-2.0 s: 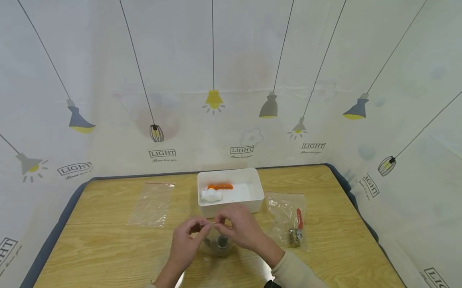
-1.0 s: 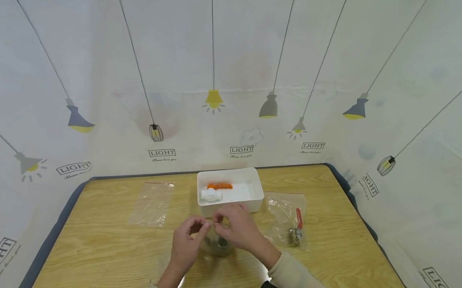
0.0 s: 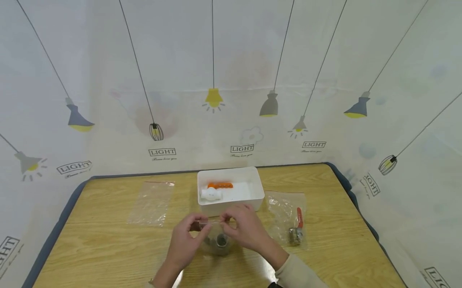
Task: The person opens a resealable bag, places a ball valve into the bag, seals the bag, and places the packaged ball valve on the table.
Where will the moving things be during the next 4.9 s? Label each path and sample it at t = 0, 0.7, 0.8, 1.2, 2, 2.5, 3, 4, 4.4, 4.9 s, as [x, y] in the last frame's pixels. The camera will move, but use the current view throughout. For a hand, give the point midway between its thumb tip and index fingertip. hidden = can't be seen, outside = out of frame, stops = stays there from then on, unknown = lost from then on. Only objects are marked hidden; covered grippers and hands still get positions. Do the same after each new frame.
right hand: [223, 220] [221, 220] [221, 220] [220, 220] [214, 221] [212, 220] [211, 221] [218, 221] stops

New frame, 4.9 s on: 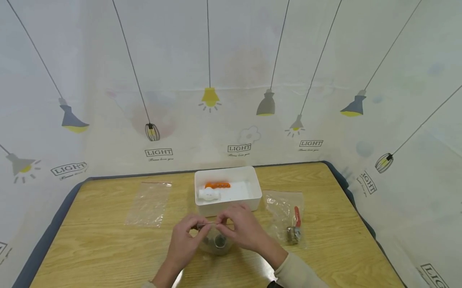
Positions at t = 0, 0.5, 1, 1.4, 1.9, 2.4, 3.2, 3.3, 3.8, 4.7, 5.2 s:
left hand: [212, 221] [213, 221] [217, 221] [218, 221] [220, 221] [220, 220] [225, 221] [225, 221] [227, 220] [226, 219] [222, 220]
right hand: [219, 221] [223, 222] [225, 221] [227, 221] [229, 221] [231, 220] [235, 220] [235, 220] [231, 218] stops

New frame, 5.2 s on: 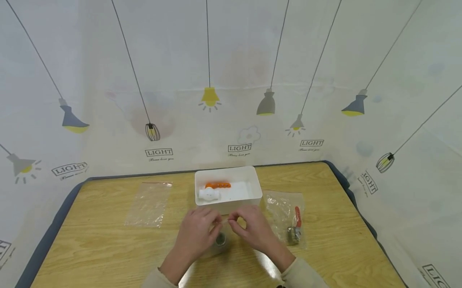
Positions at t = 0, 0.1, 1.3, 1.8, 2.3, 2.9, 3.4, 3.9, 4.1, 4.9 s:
clear zip bag containing a grey metal ball valve: [222, 238] [221, 239] [220, 238] [220, 239] [219, 238] [219, 238] [219, 237] [216, 236] [216, 237] [212, 240]
left hand: [222, 220] [222, 220] [219, 220] [220, 220] [218, 221] [216, 221] [216, 221] [208, 222] stops
right hand: [230, 216] [230, 217] [226, 218] [226, 218] [224, 216] [226, 217] [224, 217] [224, 215] [216, 218] [213, 220]

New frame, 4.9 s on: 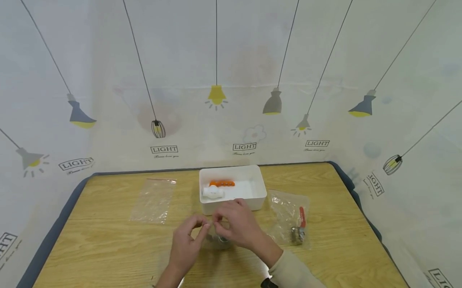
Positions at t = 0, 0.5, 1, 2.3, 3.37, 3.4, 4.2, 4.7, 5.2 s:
clear zip bag containing a grey metal ball valve: [216, 238] [223, 235] [229, 236] [275, 248] [270, 243] [269, 243] [267, 238] [266, 242] [261, 232]
left hand: [212, 219] [212, 220] [212, 219] [243, 213] [242, 213] [242, 213] [219, 219] [177, 219] [170, 213]
right hand: [217, 218] [231, 216] [243, 215] [272, 214] [269, 207] [269, 206] [270, 202] [268, 210] [250, 223]

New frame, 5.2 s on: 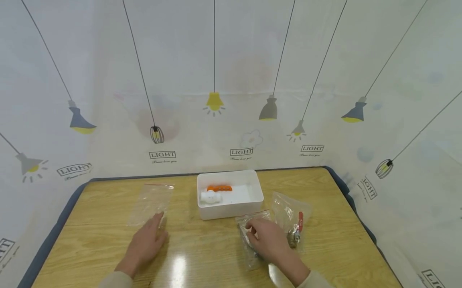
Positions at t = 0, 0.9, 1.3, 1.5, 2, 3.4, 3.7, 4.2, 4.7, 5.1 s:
empty clear zip bag: [152, 205] [146, 211] [145, 213] [143, 214] [144, 217] [189, 253] [192, 256] [194, 256] stops
left hand: [168, 217] [163, 217] [165, 215] [163, 215] [163, 217] [195, 222] [198, 223] [200, 222] [201, 226] [203, 228]
right hand: [247, 227] [232, 234] [232, 235] [232, 235] [231, 238] [228, 235] [228, 233] [225, 227] [224, 226] [217, 224]

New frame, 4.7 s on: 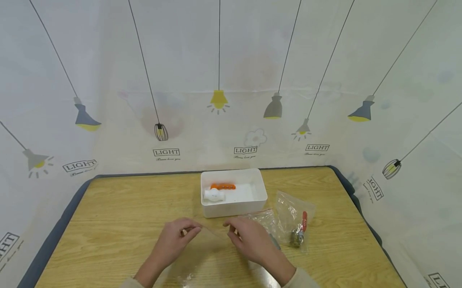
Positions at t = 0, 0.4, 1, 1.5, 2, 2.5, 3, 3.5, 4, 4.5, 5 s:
right hand: [227, 224] [221, 223] [214, 222] [212, 221] [211, 223] [212, 226] [213, 223] [209, 224] [211, 223] [210, 225] [211, 227]

